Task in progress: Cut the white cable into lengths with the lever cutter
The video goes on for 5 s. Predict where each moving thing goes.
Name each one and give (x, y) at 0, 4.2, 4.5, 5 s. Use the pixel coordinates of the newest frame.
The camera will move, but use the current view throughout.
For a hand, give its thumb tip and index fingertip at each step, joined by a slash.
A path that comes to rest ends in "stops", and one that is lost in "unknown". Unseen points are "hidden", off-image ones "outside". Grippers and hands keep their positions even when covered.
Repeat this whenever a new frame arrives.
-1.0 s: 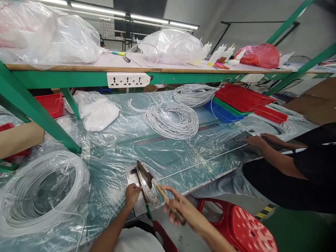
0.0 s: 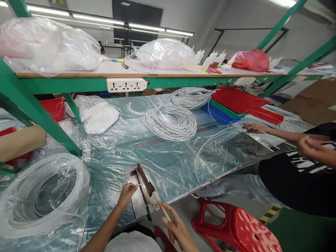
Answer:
cutter lever with wooden handle: (156, 195) (136, 146) (137, 145) (146, 163)
right hand: (164, 217)/(159, 210) (133, 192)/(135, 196) (138, 127)/(134, 131) (154, 148)/(149, 159)

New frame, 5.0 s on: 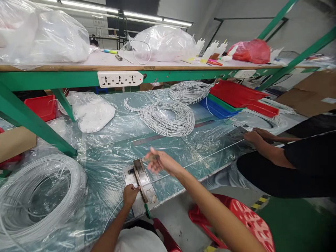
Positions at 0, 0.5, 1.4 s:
cutter lever with wooden handle: (143, 165) (155, 200) (141, 169)
white cable: (139, 188) (138, 188) (126, 191)
left hand: (139, 186)/(134, 192) (140, 186)/(135, 192) (129, 191)/(126, 197)
right hand: (151, 148)/(146, 159) (158, 216)/(159, 223) (152, 158)/(146, 158)

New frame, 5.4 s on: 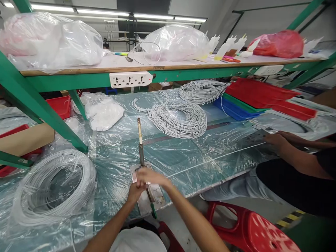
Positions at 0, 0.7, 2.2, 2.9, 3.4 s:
cutter lever with wooden handle: (141, 143) (142, 144) (159, 199) (141, 146) (140, 144)
white cable: (145, 185) (146, 185) (142, 184) (127, 192) (135, 180)
right hand: (135, 178)/(135, 181) (147, 123)/(140, 131) (162, 222)/(159, 221) (140, 124)/(138, 128) (131, 221)/(127, 223)

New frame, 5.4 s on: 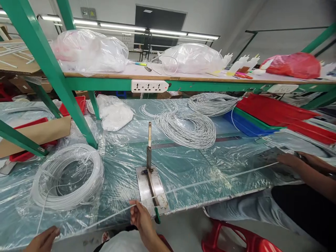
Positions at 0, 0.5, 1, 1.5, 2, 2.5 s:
cutter lever with wooden handle: (150, 146) (150, 146) (150, 146) (151, 146) (170, 192) (167, 204)
white cable: (131, 206) (146, 194) (150, 192) stops

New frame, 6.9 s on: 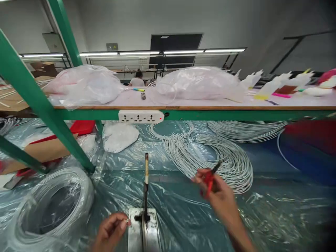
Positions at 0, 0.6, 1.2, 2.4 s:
white cable: (128, 223) outside outside outside
red-handled scissors: (211, 178) outside outside outside
left hand: (125, 222)/(127, 229) outside outside outside
right hand: (195, 176)/(197, 171) outside outside outside

